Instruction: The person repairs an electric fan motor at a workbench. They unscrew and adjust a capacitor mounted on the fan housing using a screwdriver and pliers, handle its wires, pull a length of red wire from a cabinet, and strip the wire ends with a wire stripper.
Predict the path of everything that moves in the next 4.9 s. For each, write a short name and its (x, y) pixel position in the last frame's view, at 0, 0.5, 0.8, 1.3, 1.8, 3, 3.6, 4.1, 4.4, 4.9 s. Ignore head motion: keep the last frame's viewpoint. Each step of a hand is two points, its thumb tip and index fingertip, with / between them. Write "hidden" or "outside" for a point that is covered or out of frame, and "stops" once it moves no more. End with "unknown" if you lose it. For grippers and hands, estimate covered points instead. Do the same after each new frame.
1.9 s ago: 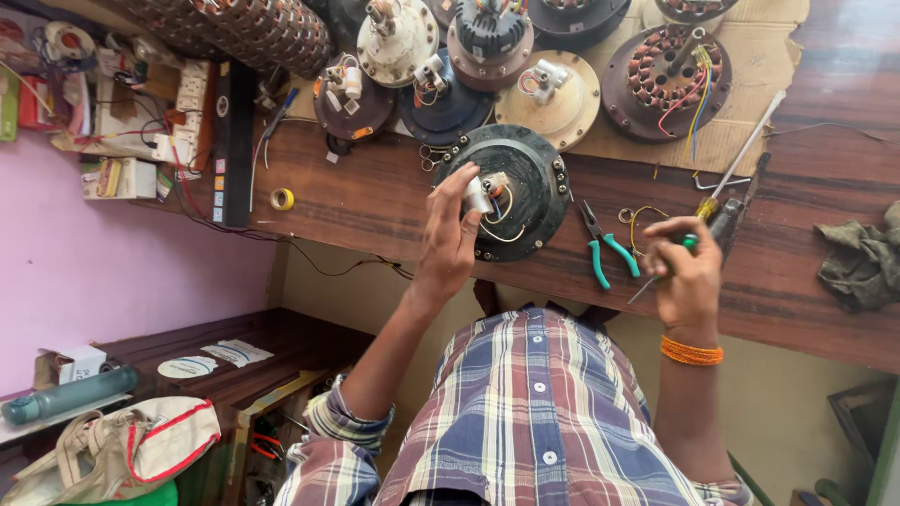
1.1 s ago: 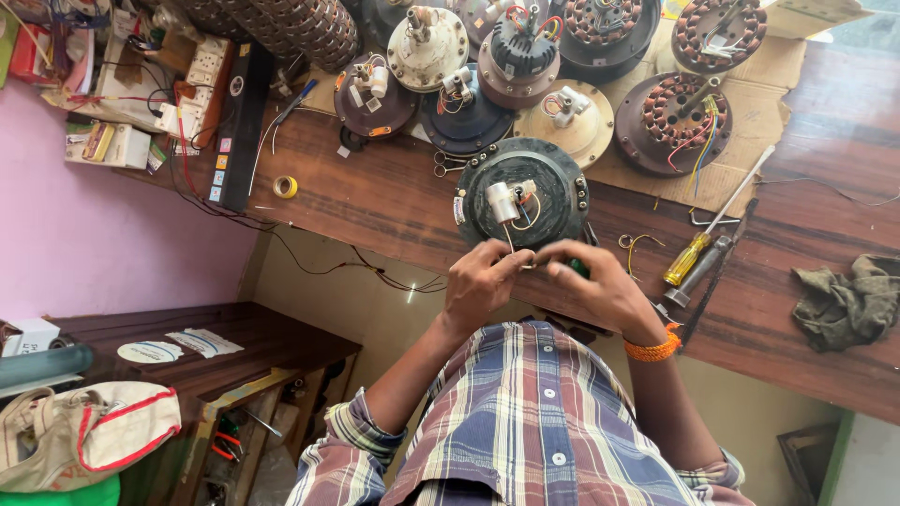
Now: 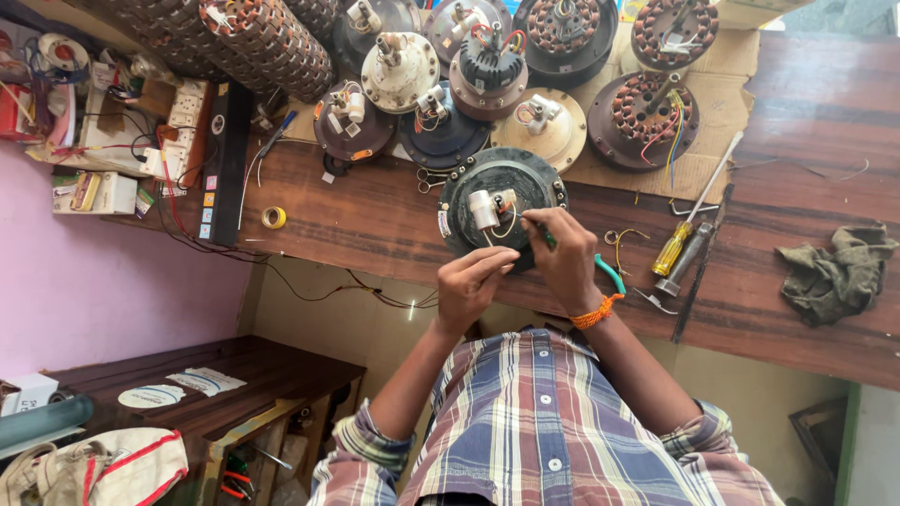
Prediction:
green-handled screwdriver: (546, 236) (543, 241) (530, 252) (547, 248) (555, 249) (559, 244) stops
left hand: (507, 262)/(513, 250) (525, 221)/(529, 210) (505, 225)/(500, 219) (502, 242)/(515, 223) (512, 246)/(522, 223) (528, 238)/(520, 235) (523, 241)/(524, 229) (527, 239)/(526, 223) (521, 235)/(523, 226) (523, 231)/(524, 224)
right hand: (523, 222)/(527, 215) (529, 234)/(530, 224) (518, 242)/(521, 233) (529, 232)/(532, 226) (533, 237)/(534, 228) (539, 231)/(540, 222) (537, 233)/(539, 228) (540, 233)/(536, 237) (543, 230)/(542, 219) (539, 237)/(535, 228)

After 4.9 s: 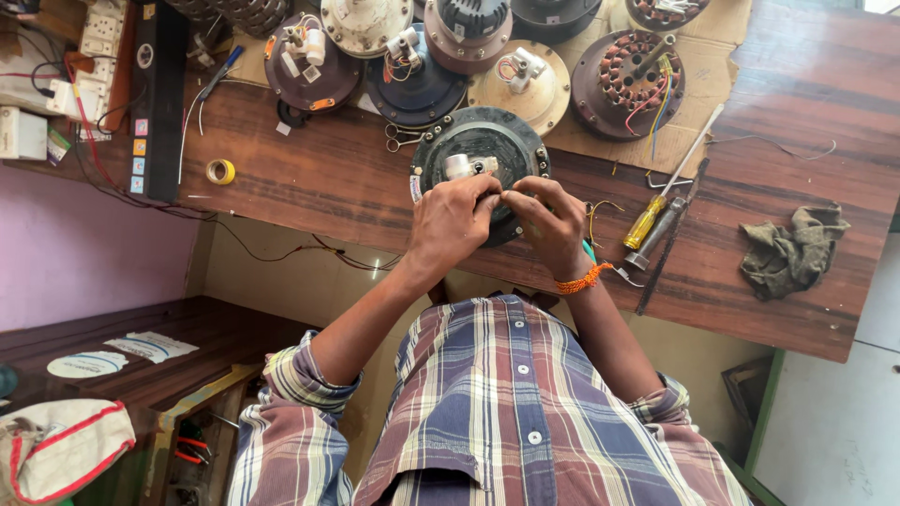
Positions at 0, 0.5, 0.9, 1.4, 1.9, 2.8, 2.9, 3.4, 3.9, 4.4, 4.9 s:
green-handled screwdriver: (537, 214) (529, 219) (548, 219) (540, 211) (541, 206) (549, 195) (538, 202) stops
right hand: (512, 204)/(509, 194) (504, 202)/(508, 197) (511, 205)/(522, 186) (516, 186)/(511, 186) (513, 187)/(515, 178) (515, 194)/(522, 169) (511, 191)/(513, 176) (514, 184)/(513, 184) (510, 188)/(514, 178) (511, 189)/(517, 172) (513, 180)/(509, 197)

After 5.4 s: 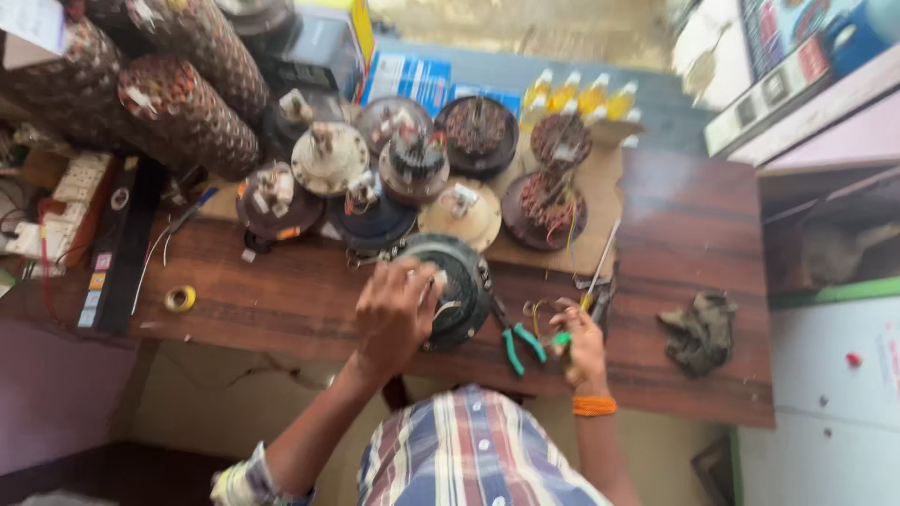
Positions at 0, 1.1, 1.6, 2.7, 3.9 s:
dark green fan motor with capacitor: (437, 290) (426, 299) (413, 304) (413, 302) (425, 298)
green-handled screwdriver: (560, 342) (499, 333) (461, 328) (464, 321) (466, 336)
left hand: (440, 288)/(435, 270) (418, 306)/(427, 288) (403, 313)/(409, 292) (406, 311)/(412, 289) (423, 311)/(411, 281)
right hand: (573, 304)/(563, 300) (503, 342)/(496, 311) (456, 331)/(459, 320) (453, 326)/(465, 309) (441, 340)/(450, 328)

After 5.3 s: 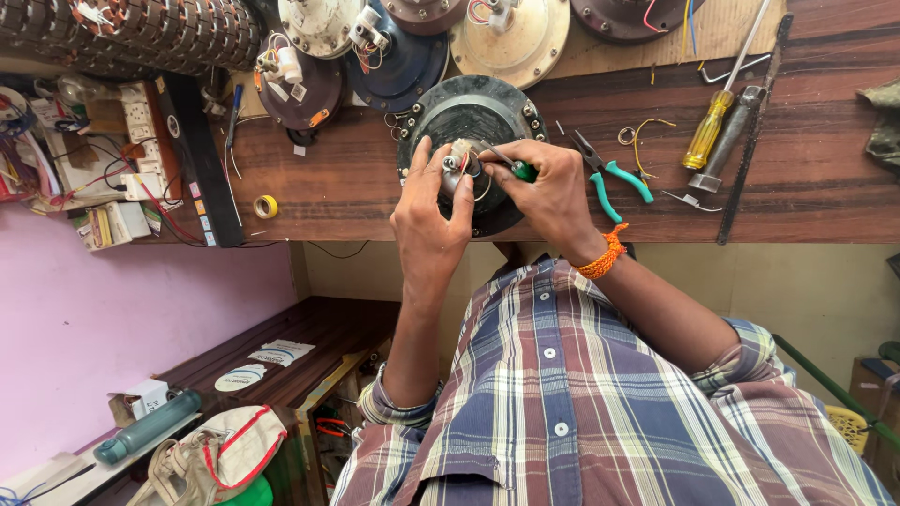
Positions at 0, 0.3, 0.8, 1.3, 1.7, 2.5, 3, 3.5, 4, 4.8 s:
green-handled screwdriver: (516, 166) (513, 165) (504, 149) (655, 102) (691, 112) (583, 136) (530, 146) (531, 153) (530, 152) (531, 114)
left hand: (467, 180)/(444, 145) (464, 180)/(444, 145) (462, 183)/(446, 142) (473, 173)/(467, 137) (468, 163)/(462, 135) (458, 166)/(459, 145) (457, 167)/(455, 149) (458, 170)/(455, 150) (456, 172)/(454, 152) (470, 143)/(465, 124)
right hand: (493, 169)/(488, 153) (491, 168)/(486, 153) (477, 155)/(481, 122) (632, 79)/(630, 61) (666, 161)/(695, 97) (577, 142)/(624, 85) (528, 139)/(559, 126) (529, 139)/(563, 138) (524, 149)/(551, 123) (535, 104)/(552, 72)

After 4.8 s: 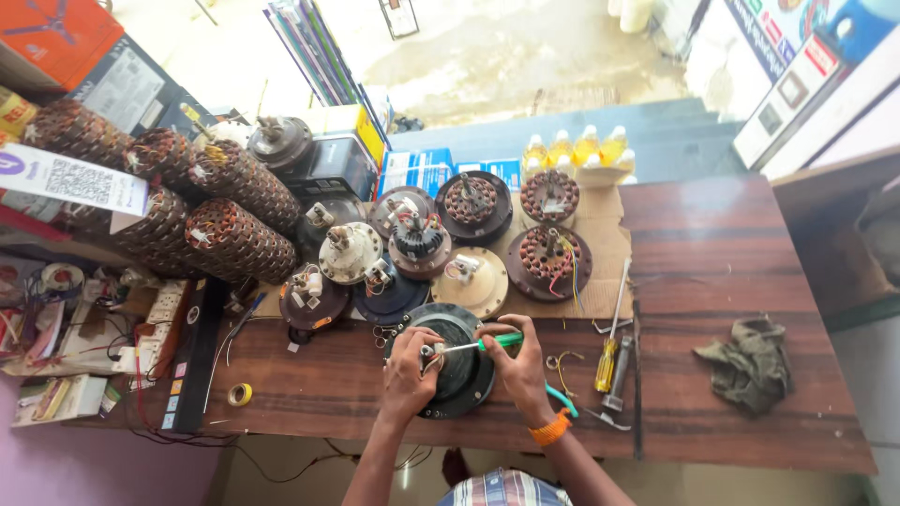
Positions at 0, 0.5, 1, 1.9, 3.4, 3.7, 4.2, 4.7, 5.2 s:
green-handled screwdriver: (484, 344) (491, 341) (489, 345) (490, 339) (503, 345) (590, 360) (591, 354) (585, 363) (585, 363)
long red wire: (139, 394) (139, 394) (139, 394) (139, 394) (139, 394) (139, 394) (139, 394) (139, 394) (125, 428)
left hand: (439, 359)/(437, 344) (444, 352)/(441, 337) (444, 358)/(442, 342) (445, 355)/(441, 340) (451, 358)/(451, 340) (448, 371)/(442, 336) (453, 378)/(437, 345) (327, 426)/(301, 419) (134, 422)/(125, 420)
right hand: (486, 338)/(498, 319) (495, 338)/(505, 317) (490, 338)/(503, 320) (488, 329)/(498, 310) (508, 330)/(520, 324) (601, 350)/(589, 346) (577, 360)/(571, 347) (547, 385)/(538, 378) (454, 479)/(451, 470)

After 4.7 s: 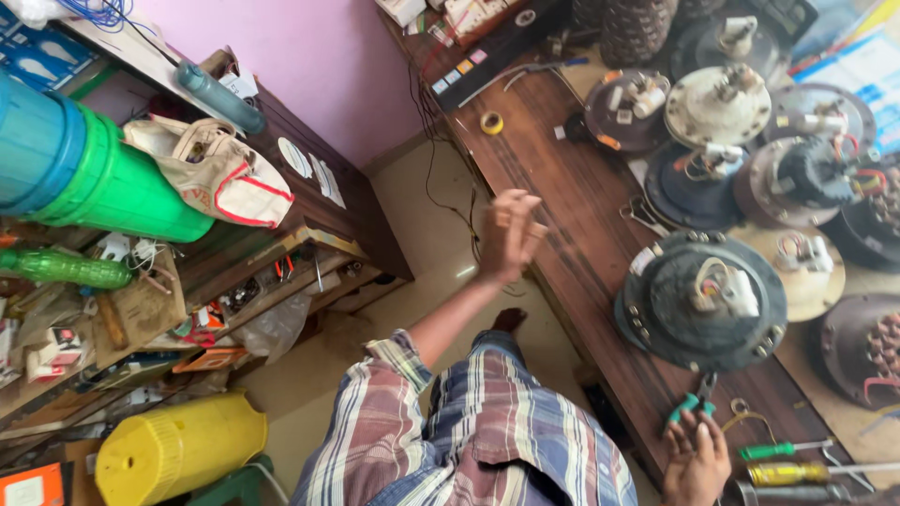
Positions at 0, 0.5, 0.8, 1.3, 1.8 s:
long red wire: (420, 70) (421, 57) (435, 62) (435, 184) (523, 233)
left hand: (542, 224)/(536, 198) (427, 60)/(423, 52) (453, 73)/(450, 69) (456, 212)/(462, 198) (548, 262)/(565, 270)
right hand: (709, 410)/(708, 394) (551, 351)/(553, 342) (526, 376)/(533, 369) (523, 367)/(531, 359) (506, 343)/(501, 335)

